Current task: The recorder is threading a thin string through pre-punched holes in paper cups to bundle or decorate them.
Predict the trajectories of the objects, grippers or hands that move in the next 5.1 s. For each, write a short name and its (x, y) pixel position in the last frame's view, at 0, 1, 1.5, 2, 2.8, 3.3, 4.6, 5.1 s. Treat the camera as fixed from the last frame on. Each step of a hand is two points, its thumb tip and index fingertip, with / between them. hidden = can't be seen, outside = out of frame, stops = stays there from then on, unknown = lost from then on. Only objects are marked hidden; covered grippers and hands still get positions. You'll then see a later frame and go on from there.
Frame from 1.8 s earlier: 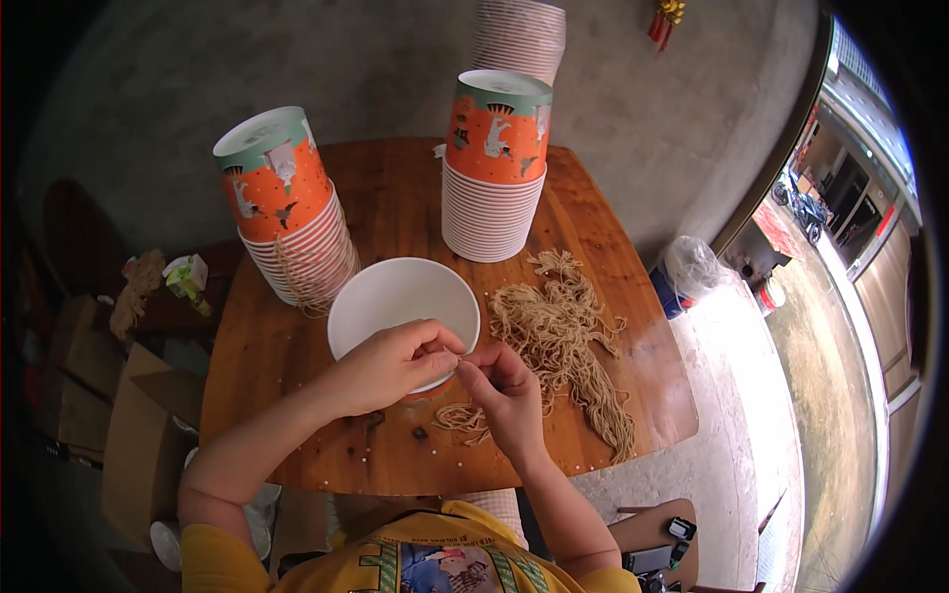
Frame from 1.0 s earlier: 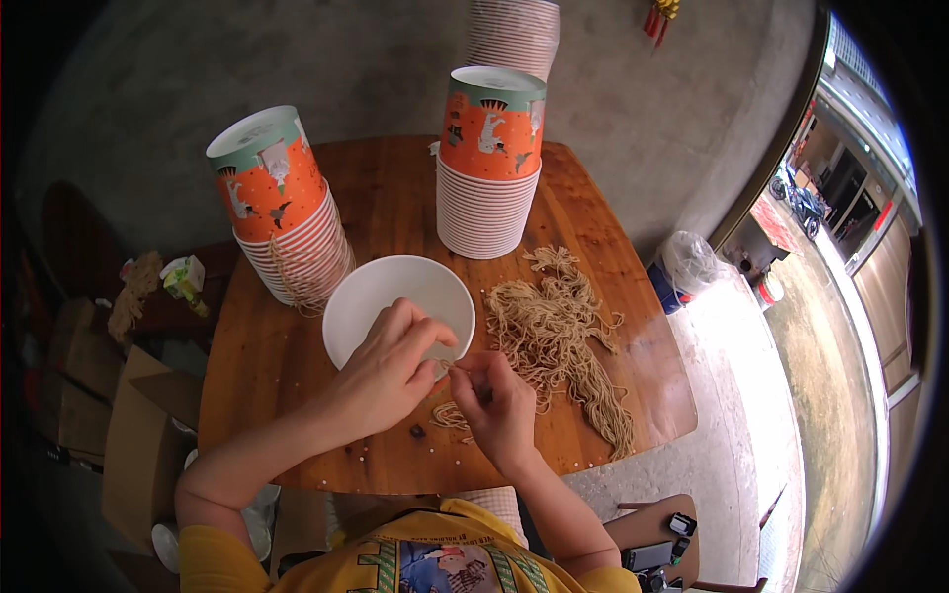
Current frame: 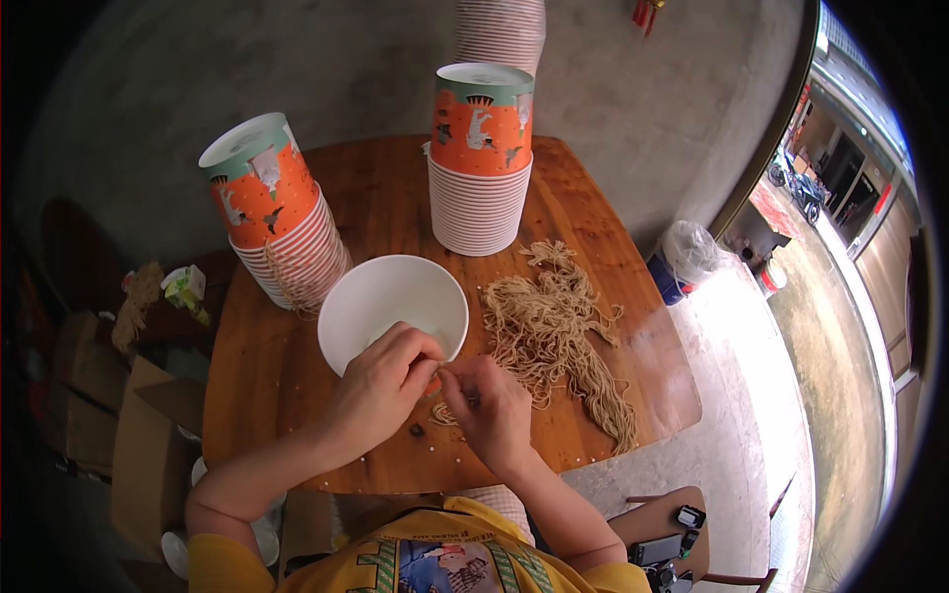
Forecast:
piece of jute string: (442, 368) (443, 366) (451, 361) (458, 355) (459, 357) (462, 360) (468, 366) (466, 371)
left hand: (430, 365)/(432, 357) (432, 364)/(432, 358) (438, 361)/(438, 353) (446, 352)/(449, 323) (454, 353)/(456, 315) (453, 352)/(456, 317) (454, 361)/(466, 333) (448, 358)/(450, 351)
right hand: (447, 374)/(458, 371) (444, 379)/(455, 376) (453, 370)/(461, 369) (466, 359)/(474, 355) (472, 366)/(476, 354) (469, 357)/(471, 351) (490, 360)/(487, 359) (481, 380)/(480, 382)

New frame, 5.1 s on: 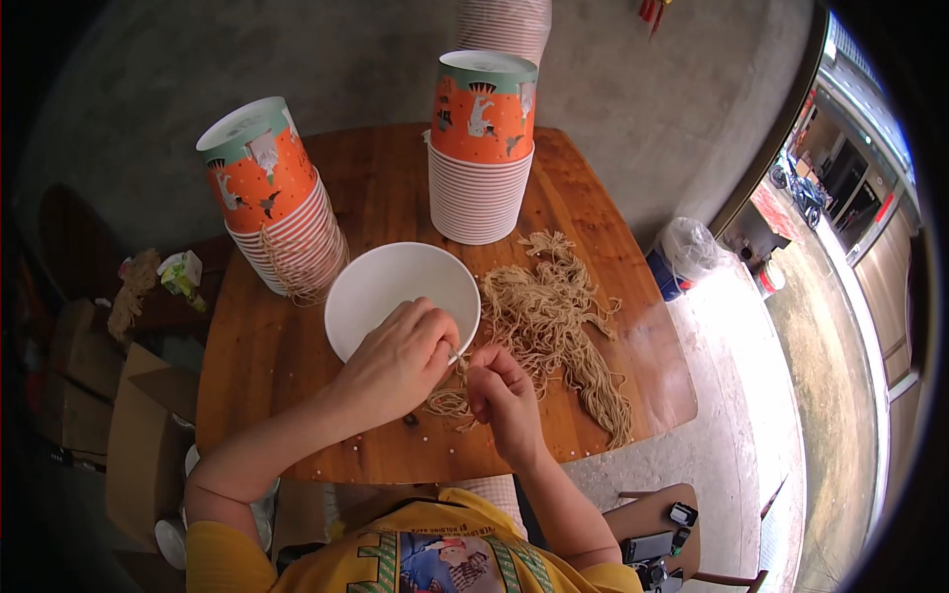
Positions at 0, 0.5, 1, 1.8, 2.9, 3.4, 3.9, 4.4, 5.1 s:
orange printed paper cup: (402, 304) (399, 306) (386, 301) (386, 299) (388, 297) (386, 290) (374, 291) (353, 338) (340, 325)
piece of jute string: (461, 360) (453, 364) (406, 386) (393, 390) (388, 394) (381, 388) (405, 421) (386, 323) (397, 329)
left hand: (443, 346)/(445, 339) (438, 336)/(439, 331) (351, 355)/(347, 343) (390, 361)/(396, 368) (386, 354)/(390, 361) (353, 334)/(359, 345) (421, 362)/(412, 320) (302, 326)/(288, 342) (395, 374)/(393, 374)
right hand: (476, 369)/(475, 371) (459, 380)/(459, 384) (420, 417)/(410, 417) (399, 430)/(401, 422) (394, 442)/(401, 440) (417, 434)/(416, 416) (511, 519)/(472, 512) (512, 321)/(500, 304) (458, 327)/(444, 316)

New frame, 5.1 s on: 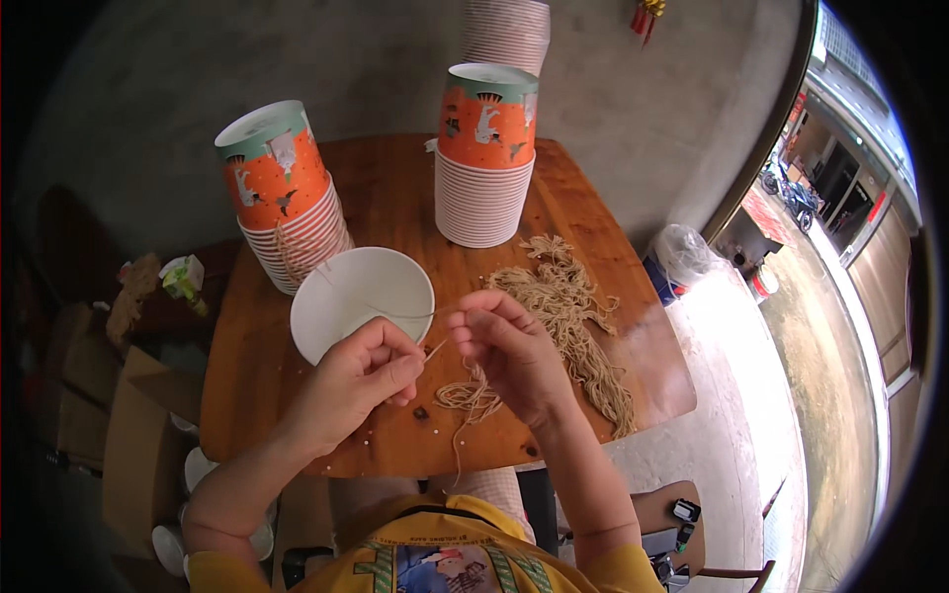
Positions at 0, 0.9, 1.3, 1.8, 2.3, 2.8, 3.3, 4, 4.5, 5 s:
orange printed paper cup: (363, 311) (369, 313) (368, 314) (381, 306) (381, 309) (384, 308) (387, 307) (389, 298) (390, 306) (402, 311)
piece of jute string: (418, 316) (425, 300) (429, 270) (435, 277) (435, 282) (439, 282) (445, 286) (444, 301) stops
left hand: (416, 358)/(414, 360) (396, 370)/(391, 349) (377, 335)/(381, 332) (398, 337)/(402, 334) (405, 342)/(409, 335) (416, 347)/(429, 327) (436, 338)/(439, 336) (436, 305)/(433, 301) (448, 316)/(449, 305) (463, 315)/(466, 316)
right hand: (476, 314)/(463, 304) (463, 353)/(462, 349) (424, 369)/(427, 359) (417, 388)/(418, 375) (440, 352)/(446, 342) (440, 345)/(448, 338) (452, 351)/(457, 341) (451, 312)/(455, 309) (459, 306)/(455, 304) (482, 304)/(463, 291)

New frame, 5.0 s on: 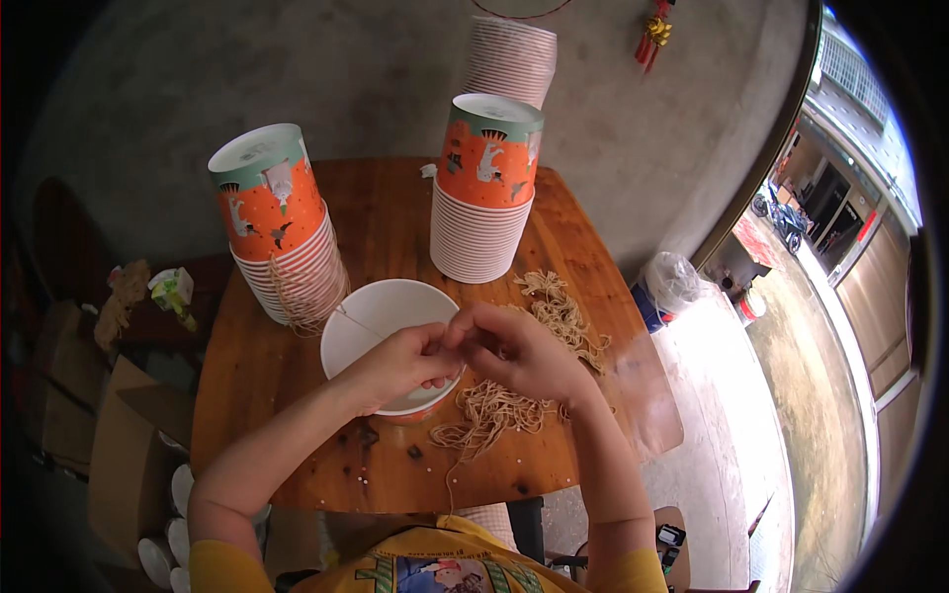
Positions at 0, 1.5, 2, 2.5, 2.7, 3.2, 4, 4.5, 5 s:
piece of jute string: (445, 344) (465, 366) (467, 367) (464, 368) (465, 373) (462, 373) (464, 373) (466, 377) (461, 382)
left hand: (458, 360)/(460, 360) (454, 371)/(457, 358) (458, 375)/(464, 361) (450, 382)/(449, 372) (449, 383)/(450, 373) (457, 381)/(457, 363) (460, 381)/(466, 353) (455, 378)/(455, 368) (453, 379)/(453, 373)
right hand: (478, 353)/(460, 340) (485, 379)/(489, 376) (471, 375)/(481, 368) (470, 386)/(479, 380) (467, 392)/(474, 383) (469, 380)/(477, 376) (475, 382)/(481, 374) (475, 391)/(483, 386) (469, 395)/(472, 391)

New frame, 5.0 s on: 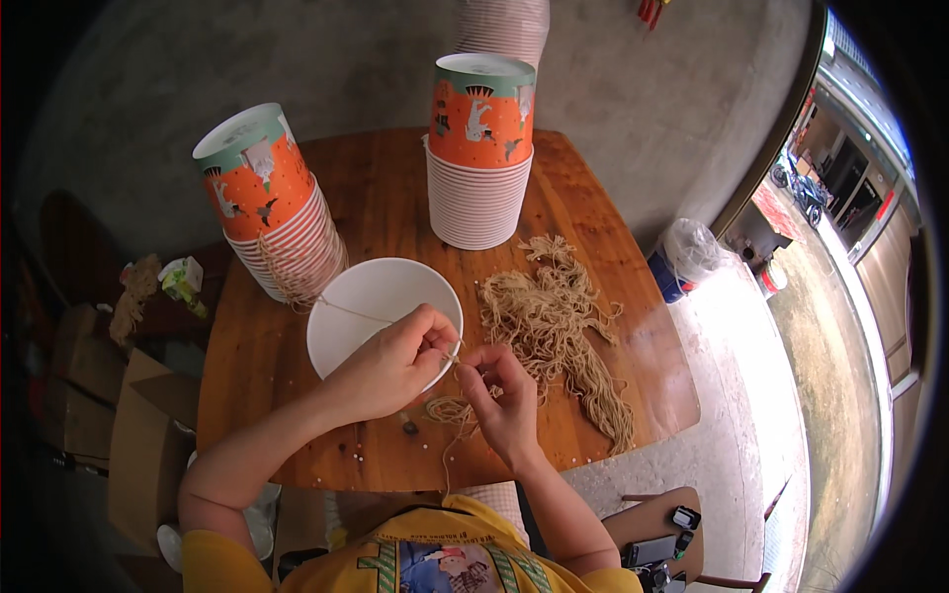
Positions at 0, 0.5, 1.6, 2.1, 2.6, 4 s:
orange printed paper cup: (384, 326) (384, 326) (365, 319) (388, 316) (388, 321) (351, 288)
piece of jute string: (452, 354) (459, 354) (415, 382) (394, 352) (395, 353) (360, 172)
left hand: (442, 351)/(443, 344) (449, 358)/(443, 352) (358, 389)/(357, 371) (388, 405)/(398, 405) (382, 380)/(394, 383) (322, 369)/(287, 282)
right hand: (462, 368)/(467, 364) (459, 368)/(465, 362) (428, 431)/(429, 419) (401, 443)/(393, 431) (401, 450)/(396, 442) (458, 208)/(462, 225)

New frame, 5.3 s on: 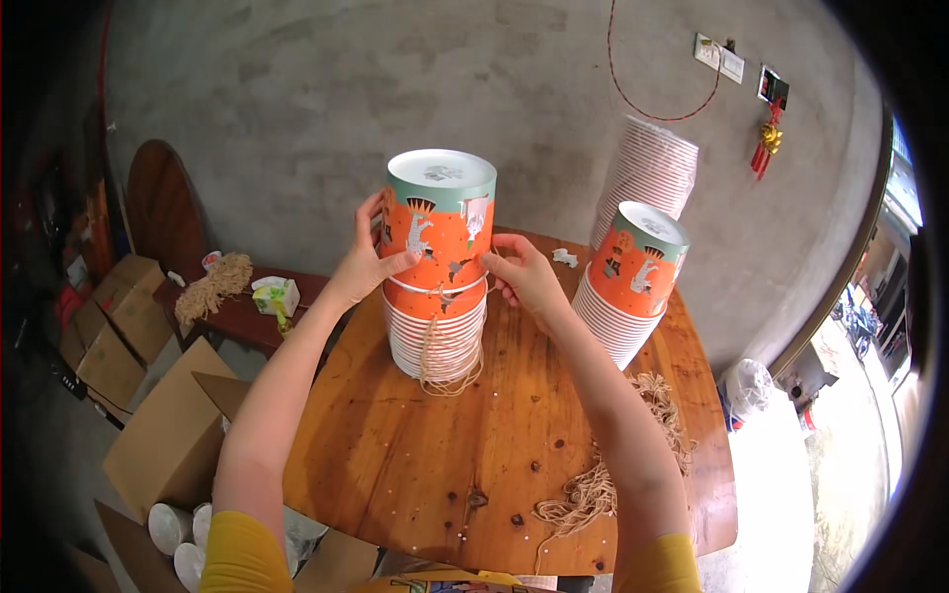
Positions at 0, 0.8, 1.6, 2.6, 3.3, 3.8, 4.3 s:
orange printed paper cup: (437, 222) (423, 246) (434, 248) stops
orange printed paper cup: (638, 259) (638, 259) (640, 248) (526, 431) stops
piece of jute string: hidden hidden hidden (571, 536) (579, 507) (612, 501) (543, 518)
left hand: (417, 257)/(379, 191) (390, 284)/(359, 231) (397, 399)/(396, 379) (515, 482)/(539, 462) (583, 505)/(598, 468) (546, 520)/(544, 525) (523, 524)/(511, 525)
right hand: (482, 257)/(489, 246) (492, 308)/(498, 272) (664, 230)/(677, 220) (615, 487)/(617, 475) (617, 471)/(618, 463) (683, 471)/(681, 470) (555, 528)/(563, 505)

